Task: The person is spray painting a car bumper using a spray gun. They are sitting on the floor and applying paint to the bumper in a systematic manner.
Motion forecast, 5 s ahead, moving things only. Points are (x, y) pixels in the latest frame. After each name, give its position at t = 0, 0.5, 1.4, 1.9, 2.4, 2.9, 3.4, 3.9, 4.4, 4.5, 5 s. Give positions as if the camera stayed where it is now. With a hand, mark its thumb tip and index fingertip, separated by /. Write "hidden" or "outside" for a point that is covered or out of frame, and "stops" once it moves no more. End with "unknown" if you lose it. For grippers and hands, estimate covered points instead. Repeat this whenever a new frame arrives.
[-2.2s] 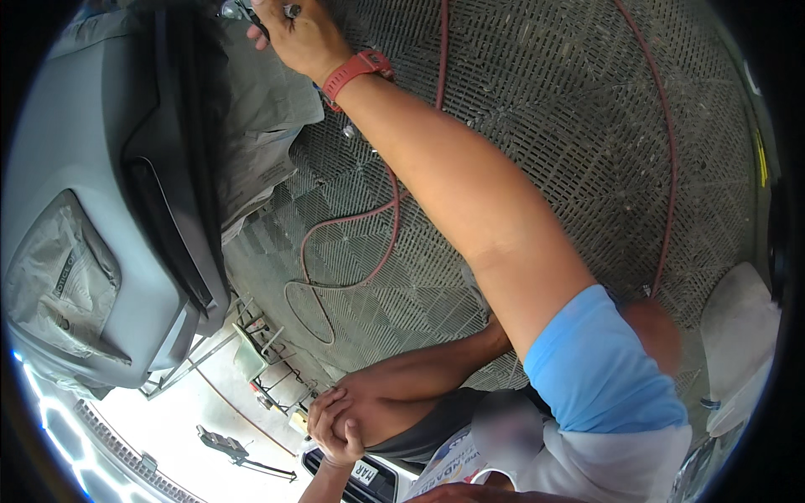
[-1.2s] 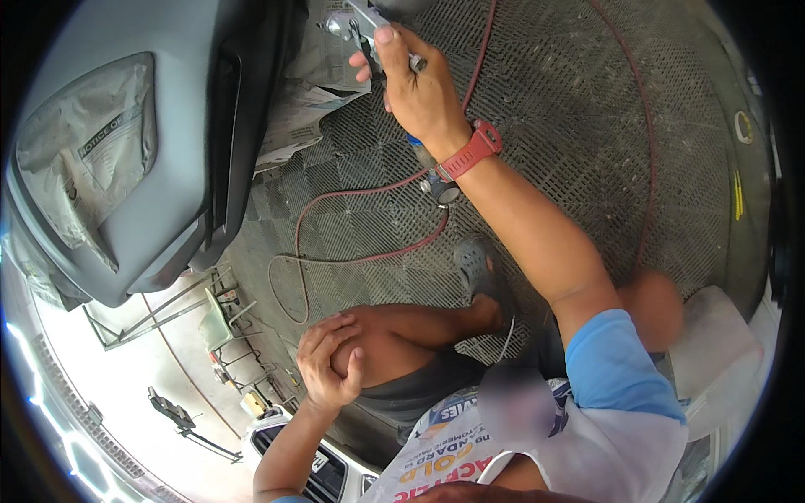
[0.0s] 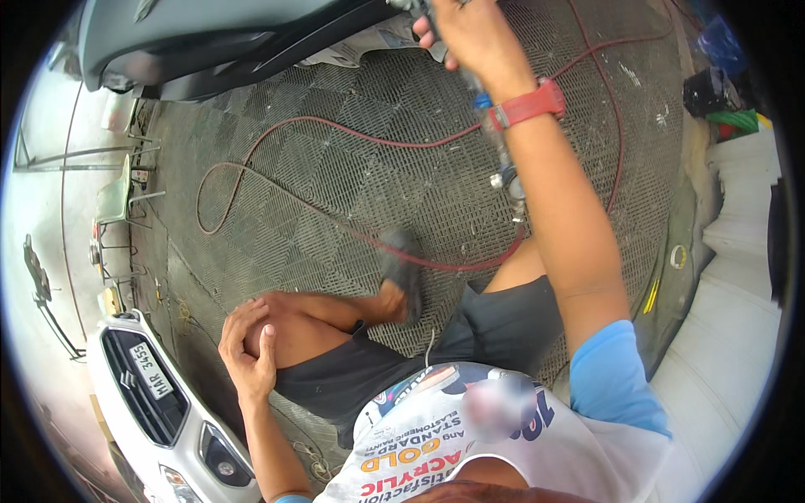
silver paint spray gun: (434, 19) (329, 76) (426, 46) (248, 110) (258, 123) (369, 106) (247, 107) (151, 107) (295, 64) (287, 70) (144, 139)
left hand: (278, 324)/(270, 309) (284, 270)/(274, 266) (282, 256)/(274, 253) (284, 252)/(278, 250) (283, 252)/(278, 249) (281, 254)/(275, 251) (283, 251)/(277, 249) (281, 253)/(275, 251) stops
right hand: outside/(407, 9) (323, 87)/(322, 79) (425, 48)/(414, 51) (242, 117)/(253, 114) (252, 137)/(264, 129) (365, 117)/(367, 114) (240, 112)/(251, 107) (118, 87)/(135, 88) (286, 64)/(291, 64) (278, 68)/(285, 70) (77, 106)/(100, 104)

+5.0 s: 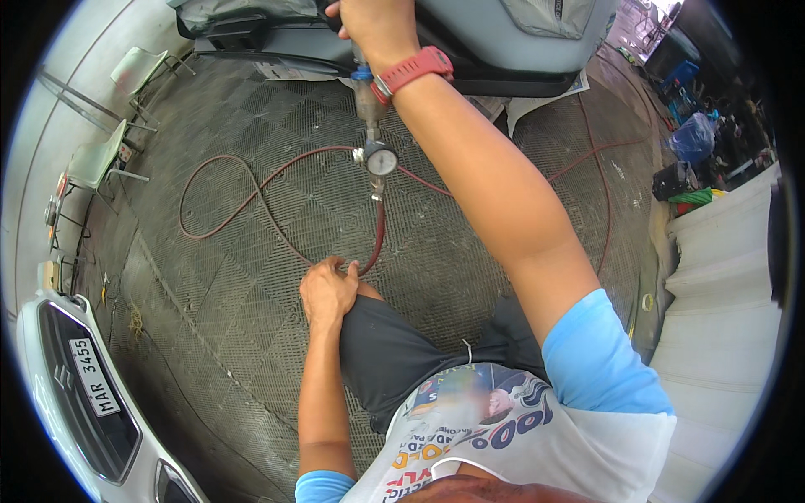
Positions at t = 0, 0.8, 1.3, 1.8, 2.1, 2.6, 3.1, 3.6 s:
silver paint spray gun: (360, 50) (406, 88) (505, 135) (557, 136) (608, 131) (544, 136) (601, 102) (575, 96)
left hand: (354, 265)/(339, 263) (354, 266)/(338, 265) (353, 268)/(337, 268) (370, 268)/(357, 266) (378, 286)/(365, 282) (430, 408)/(413, 396) (382, 490)/(370, 492) outside
right hand: outside (405, 99)/(392, 85) (503, 148)/(483, 139) (565, 144)/(540, 135) (618, 136)/(596, 129) (557, 132)/(530, 141) (613, 93)/(585, 104) (585, 87)/(556, 102)

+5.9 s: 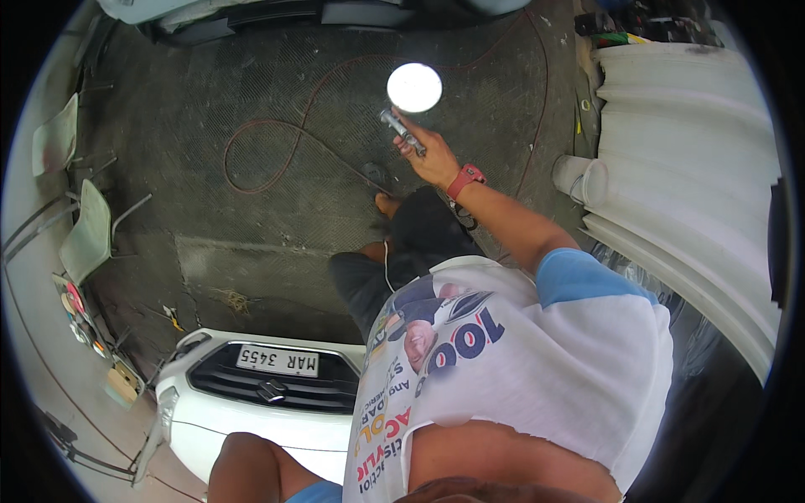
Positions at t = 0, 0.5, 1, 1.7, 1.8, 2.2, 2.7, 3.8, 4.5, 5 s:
silver paint spray gun: (402, 119) (380, 88) (411, 56) (474, 52) (478, 51) (451, 42) (439, 41) (416, 42) (395, 40) (414, 38)
right hand: (394, 145)/(394, 117) (367, 107)/(382, 76) (408, 64)/(427, 51) (485, 48)/(479, 42) (487, 49)/(485, 43) (460, 37)/(460, 27) (447, 35)/(448, 22) (418, 42)/(415, 29) (386, 35)/(402, 21) (402, 41)/(420, 31)

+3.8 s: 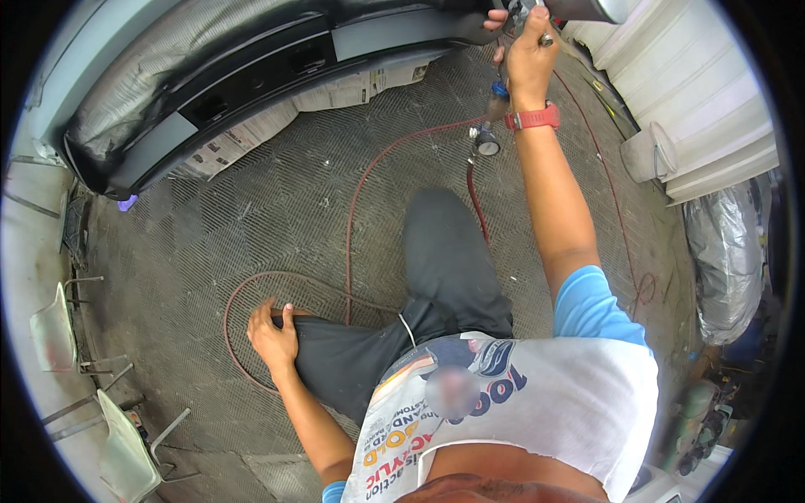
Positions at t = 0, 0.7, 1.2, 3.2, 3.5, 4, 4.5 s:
silver paint spray gun: (521, 19) (495, 20) (504, 23) (506, 48) (516, 51) (534, 59) (537, 60)
right hand: (533, 9)/(501, 7) (486, 8)/outside (496, 29)/(502, 15) (519, 39)/(487, 35) (529, 46)/(499, 45) (546, 56)/(522, 57) (551, 35)/(530, 41)

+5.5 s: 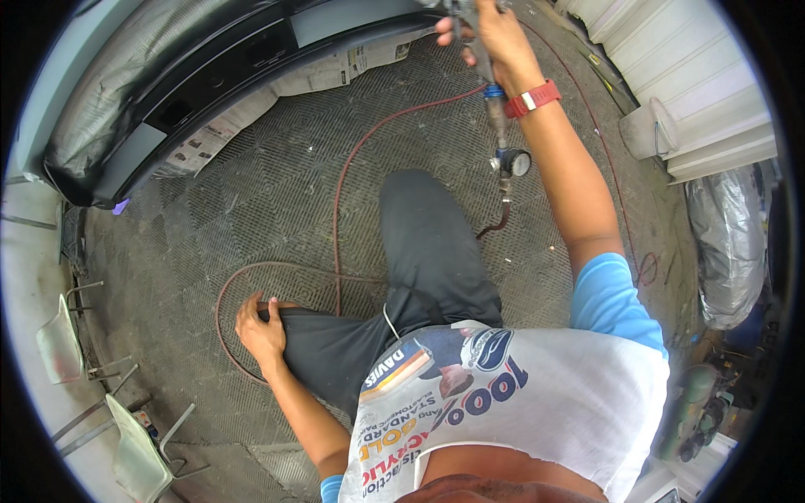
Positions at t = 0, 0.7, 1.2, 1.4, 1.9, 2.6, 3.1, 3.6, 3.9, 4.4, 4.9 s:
silver paint spray gun: (468, 20) (467, 24) (419, 45) (477, 43) (513, 52) (467, 77) (450, 84) (453, 82) (462, 75) (473, 82) (494, 45)
left hand: (273, 301)/(258, 295) (275, 296)/(260, 289) (273, 302)/(259, 295) (272, 305)/(259, 298) (270, 307)/(257, 301) (265, 313)/(250, 303) (252, 355)/(243, 351) (237, 368)/(232, 365) (236, 360)/(233, 361) (233, 371)/(232, 376) (244, 362)/(245, 374)
right hand: outside/(432, 1) outside/(457, 13) (426, 30)/(403, 45) (486, 37)/(463, 43) (521, 48)/(498, 54) (465, 82)/(468, 63) (470, 63)/(449, 61) (487, 61)/(464, 51) (487, 64)/(460, 50) (510, 31)/(496, 23) (507, 41)/(487, 41)

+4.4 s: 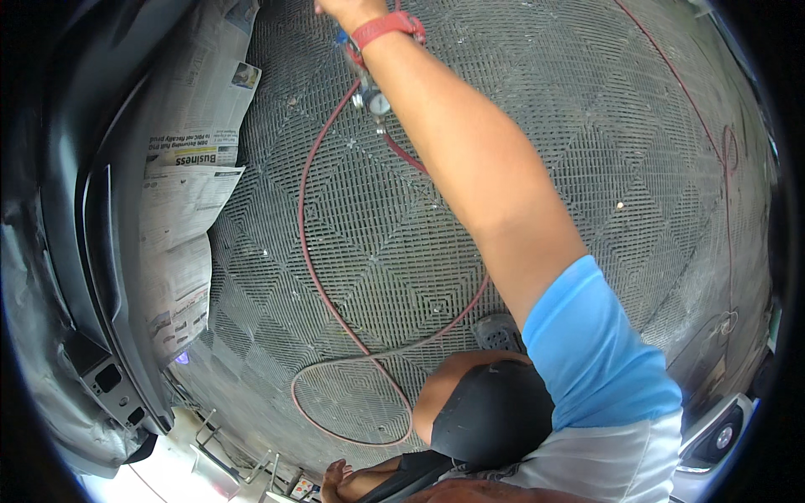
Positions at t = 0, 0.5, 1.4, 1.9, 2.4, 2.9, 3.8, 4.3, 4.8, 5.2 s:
silver paint spray gun: (350, 53) outside outside (155, 421) (157, 456) (193, 469) (116, 459) (163, 490) (160, 467) (163, 473)
left hand: (338, 454)/(341, 453) (337, 459)/(345, 460) (360, 479)/(352, 483) (322, 405)/(301, 391) (332, 393)/(316, 372) (335, 389)/(324, 365) (304, 392)/(292, 373) stops
right hand: outside outside outside (172, 472)/(147, 380) (159, 488)/(144, 416) (190, 487)/(186, 453) unknown

